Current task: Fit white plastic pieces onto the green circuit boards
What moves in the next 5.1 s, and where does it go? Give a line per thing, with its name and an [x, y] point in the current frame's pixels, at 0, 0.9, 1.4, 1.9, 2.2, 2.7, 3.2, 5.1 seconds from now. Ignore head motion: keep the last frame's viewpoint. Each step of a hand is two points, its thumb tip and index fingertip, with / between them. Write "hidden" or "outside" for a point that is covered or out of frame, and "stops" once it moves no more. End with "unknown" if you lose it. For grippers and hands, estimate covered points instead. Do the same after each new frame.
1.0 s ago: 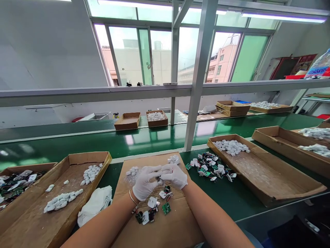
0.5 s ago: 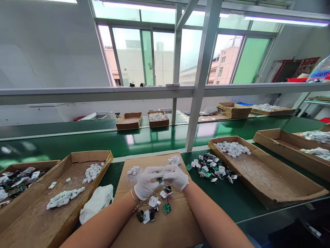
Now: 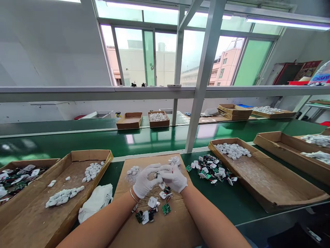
green circuit board with wired white plug: [157, 176] [157, 177] [160, 180] [161, 180] [162, 179] [161, 174] [154, 180] [163, 180]
left hand: [161, 178]/[162, 169] [162, 182]/[162, 171] [163, 182]/[165, 177] [166, 187]/[167, 180] [167, 192]/[168, 182] [161, 178]/[159, 161] [154, 184]/[160, 162] [167, 191]/[168, 181]

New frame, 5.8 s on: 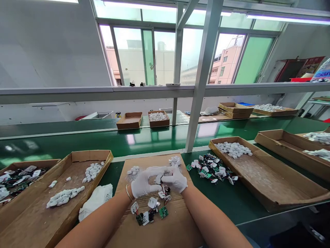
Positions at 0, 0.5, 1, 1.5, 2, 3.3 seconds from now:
green circuit board with wired white plug: [161, 178] [155, 177] [157, 176] [159, 176] [155, 176] [157, 179]
left hand: [162, 188]/[166, 170] [152, 182]/[156, 160] [156, 181]/[160, 161] [160, 180]/[164, 170] [157, 177]/[161, 174] [159, 181]/[163, 180]
right hand: [160, 180]/[159, 180] [154, 178]/[153, 172] unknown

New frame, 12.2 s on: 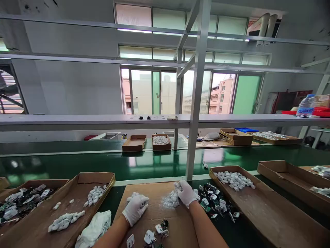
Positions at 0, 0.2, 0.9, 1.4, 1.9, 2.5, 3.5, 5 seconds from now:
green circuit board with wired white plug: [165, 224] [165, 224] [165, 224] [165, 224] [165, 225] [162, 221] [156, 202] [155, 202]
small white plastic piece: [178, 187] [178, 187] [157, 203] hidden hidden hidden hidden hidden
right hand: [178, 187]/[179, 190] [176, 186]/[176, 189] [158, 207]/[158, 201] [161, 197]/[159, 194] [163, 193]/[164, 190] [164, 194]/[163, 192] [158, 214]/[157, 213] [161, 198]/[160, 196]

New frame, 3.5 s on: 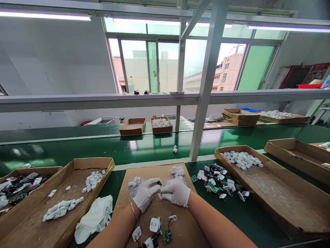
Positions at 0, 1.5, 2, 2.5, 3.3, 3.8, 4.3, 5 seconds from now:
green circuit board with wired white plug: [159, 185] [157, 185] [159, 188] [160, 191] [162, 196] [160, 194] [162, 195] [162, 195]
left hand: [160, 186]/[160, 181] [159, 189]/[158, 180] [161, 191]/[160, 185] [162, 194]/[161, 186] [168, 204]/[168, 193] [165, 199]/[165, 184] [167, 199]/[168, 192] [168, 204]/[170, 189]
right hand: [161, 196]/[160, 195] [164, 182]/[163, 178] [161, 186]/[161, 184] [162, 188]/[160, 181] [159, 203]/[163, 195] [160, 194]/[157, 191] [160, 200]/[157, 196] [161, 200]/[155, 192]

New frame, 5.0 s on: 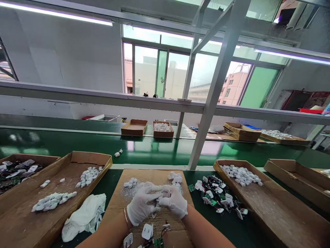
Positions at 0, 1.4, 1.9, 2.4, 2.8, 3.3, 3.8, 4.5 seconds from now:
green circuit board with wired white plug: [159, 200] [158, 201] [158, 198] [157, 194] [156, 194] [157, 194] [158, 194] [156, 198]
left hand: [164, 210]/[167, 194] [166, 211]/[166, 194] [164, 210]/[165, 193] [160, 199]/[160, 181] [160, 201]/[160, 182] [160, 204]/[159, 179] [159, 201]/[158, 189] [162, 207]/[159, 188]
right hand: [157, 205]/[153, 195] [157, 198]/[159, 206] [158, 199]/[157, 203] [159, 196]/[156, 196] [156, 199]/[154, 198] [157, 198]/[155, 198] unknown

